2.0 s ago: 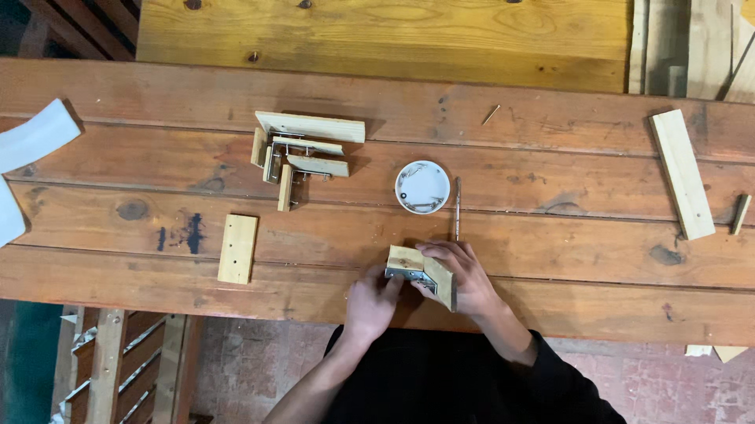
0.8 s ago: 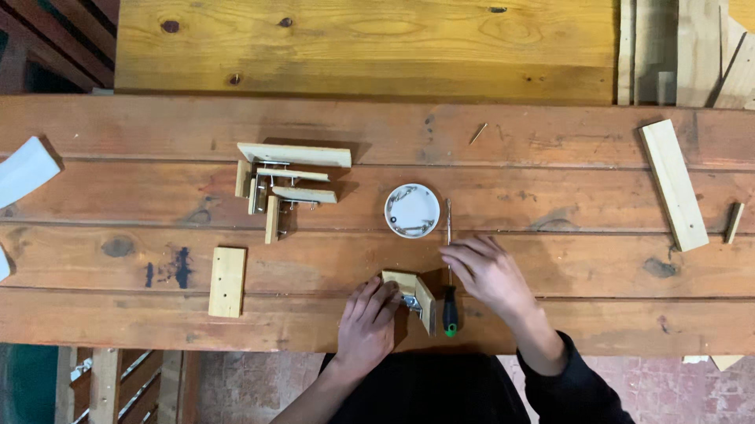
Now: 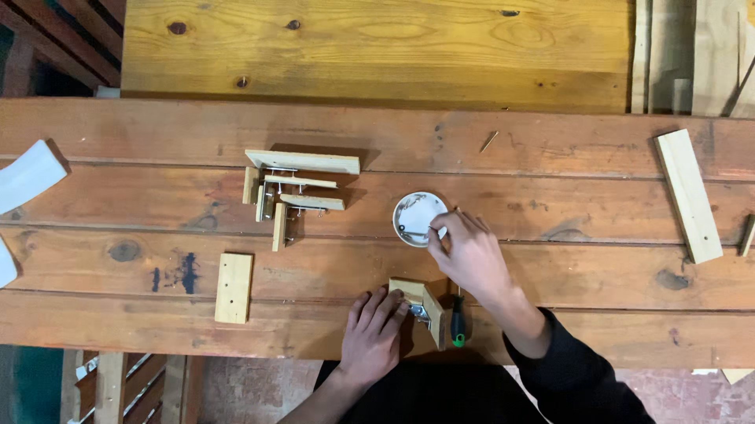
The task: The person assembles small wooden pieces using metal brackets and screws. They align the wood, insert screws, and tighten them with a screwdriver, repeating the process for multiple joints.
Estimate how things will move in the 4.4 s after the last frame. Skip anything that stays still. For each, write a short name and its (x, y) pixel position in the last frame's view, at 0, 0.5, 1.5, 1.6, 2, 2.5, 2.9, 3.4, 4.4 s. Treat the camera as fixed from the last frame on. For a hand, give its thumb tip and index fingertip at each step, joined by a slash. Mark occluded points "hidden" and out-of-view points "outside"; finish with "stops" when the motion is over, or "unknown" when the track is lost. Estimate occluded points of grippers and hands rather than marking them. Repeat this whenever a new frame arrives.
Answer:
left hand: (400, 327)/(405, 304) (392, 325)/(406, 303) (400, 321)/(405, 307) (398, 318)/(404, 306) (402, 323)/(405, 309) (402, 318)/(405, 310) (411, 309)/(408, 307) stops
right hand: (435, 233)/(437, 233) (432, 223)/(428, 229) (406, 333)/(401, 328) (404, 326)/(402, 319) (409, 318)/(404, 307) (411, 313)/(404, 304) (421, 318)/(405, 300) (421, 329)/(414, 298) (427, 340)/(437, 285)

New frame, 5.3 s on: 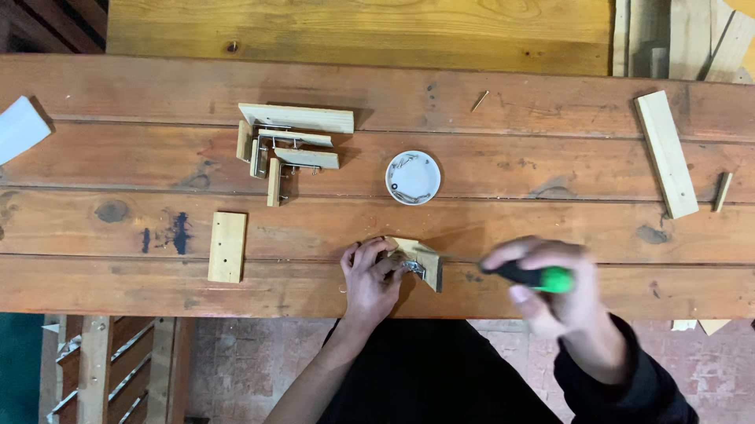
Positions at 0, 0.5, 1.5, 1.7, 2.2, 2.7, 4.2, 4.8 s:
screwdriver with black and green handle: (490, 270) (448, 274) (436, 284) (436, 288) (436, 280) (430, 276) (434, 284) (438, 279)
left hand: (404, 269)/(400, 270) (404, 270)/(403, 266) (404, 269)/(403, 266) (400, 267)/(403, 259) stops
right hand: (509, 289)/(525, 264) (472, 294)/(463, 275) (445, 304)/(435, 285) (434, 312)/(439, 291) (468, 302)/(447, 282) (443, 313)/(446, 273) (463, 322)/(450, 301) (452, 320)/(458, 289)

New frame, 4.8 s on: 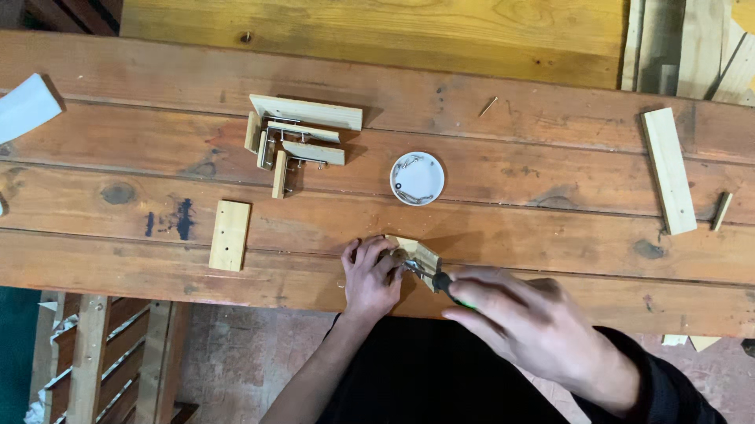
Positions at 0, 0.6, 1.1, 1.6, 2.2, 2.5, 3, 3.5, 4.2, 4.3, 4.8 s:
screwdriver with black and green handle: (438, 279) (432, 275) (442, 278) (437, 279) (437, 283) (441, 275) (441, 281) (448, 298) (449, 292) (447, 294) (440, 294)
right hand: (449, 320)/(457, 290) (459, 309)/(464, 270) (481, 314)/(459, 286) (461, 318)/(466, 277) (466, 324)/(458, 296) (460, 304)/(474, 271) (451, 310)/(476, 281) (445, 328)/(457, 306) (470, 324)/(474, 291) (468, 326)/(479, 302) (443, 330)/(491, 316)

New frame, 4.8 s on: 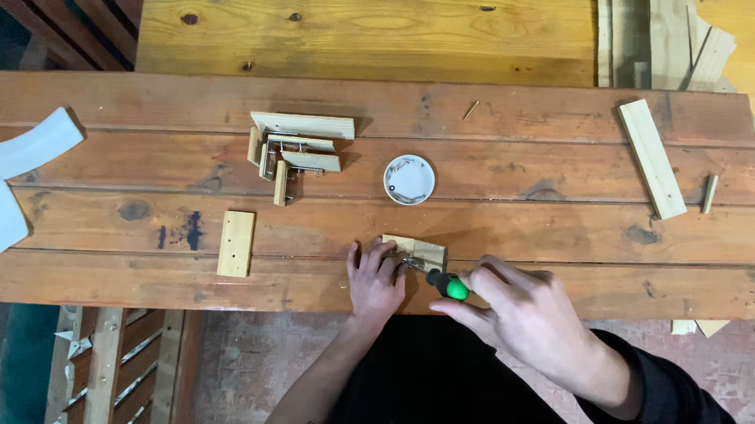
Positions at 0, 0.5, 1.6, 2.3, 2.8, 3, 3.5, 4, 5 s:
screwdriver with black and green handle: (431, 276) (419, 269) (426, 273) (428, 268) (436, 268) (439, 268) (506, 243) (464, 242) (466, 232)
right hand: (436, 310)/(478, 292) (438, 305)/(430, 282) (429, 307)/(473, 284) (443, 290)/(444, 270) (464, 301)/(457, 269) (464, 297)/(468, 261) (525, 290)/(556, 277) (458, 292)/(463, 277) (410, 284)/(423, 243)

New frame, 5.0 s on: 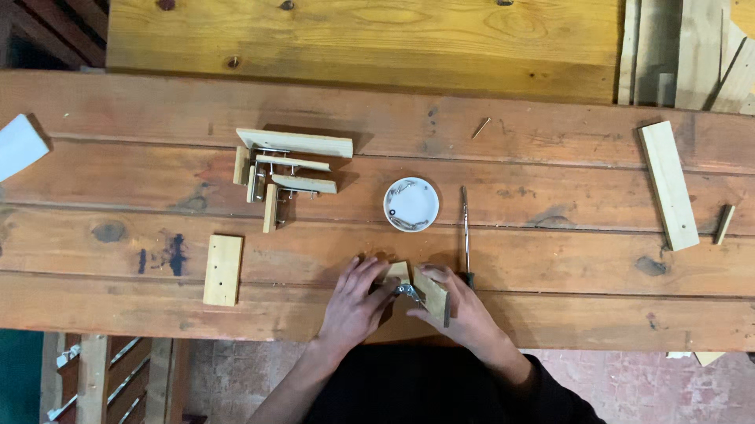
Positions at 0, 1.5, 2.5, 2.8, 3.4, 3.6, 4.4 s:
screwdriver with black and green handle: (467, 260) (467, 260) (467, 260) (467, 260) (467, 260) (470, 262) (428, 341)
left hand: (393, 297)/(396, 281) (389, 295)/(391, 283) (385, 293)/(384, 287) (384, 294)/(384, 289) (388, 292)/(383, 293) stops
right hand: (408, 315)/(423, 275) (451, 286)/(447, 284) (383, 301)/(378, 305) (388, 300)/(379, 302) (453, 324)/(465, 317) (456, 307)/(485, 286) (469, 367)/(475, 347)

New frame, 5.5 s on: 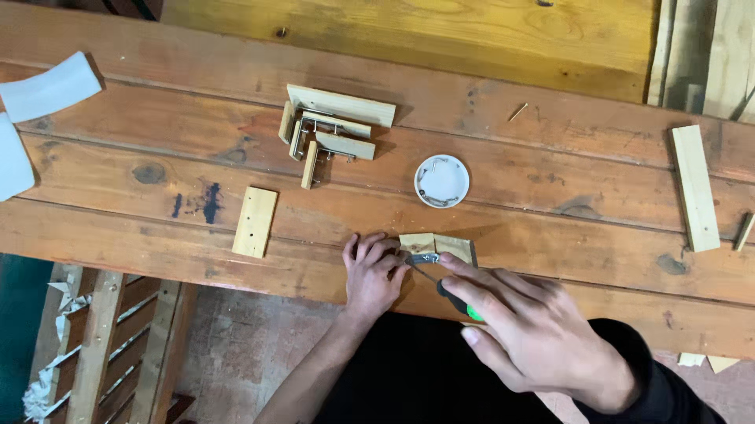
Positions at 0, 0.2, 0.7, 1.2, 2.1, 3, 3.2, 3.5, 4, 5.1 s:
right hand: (467, 326)/(448, 282) (448, 326)/(441, 278) (460, 332)/(454, 305) (456, 322)/(499, 290) (464, 322)/(475, 290) (439, 345)/(457, 326) (437, 344)/(470, 320) (448, 339)/(489, 316) (479, 333)/(465, 307) (475, 328)/(459, 306)

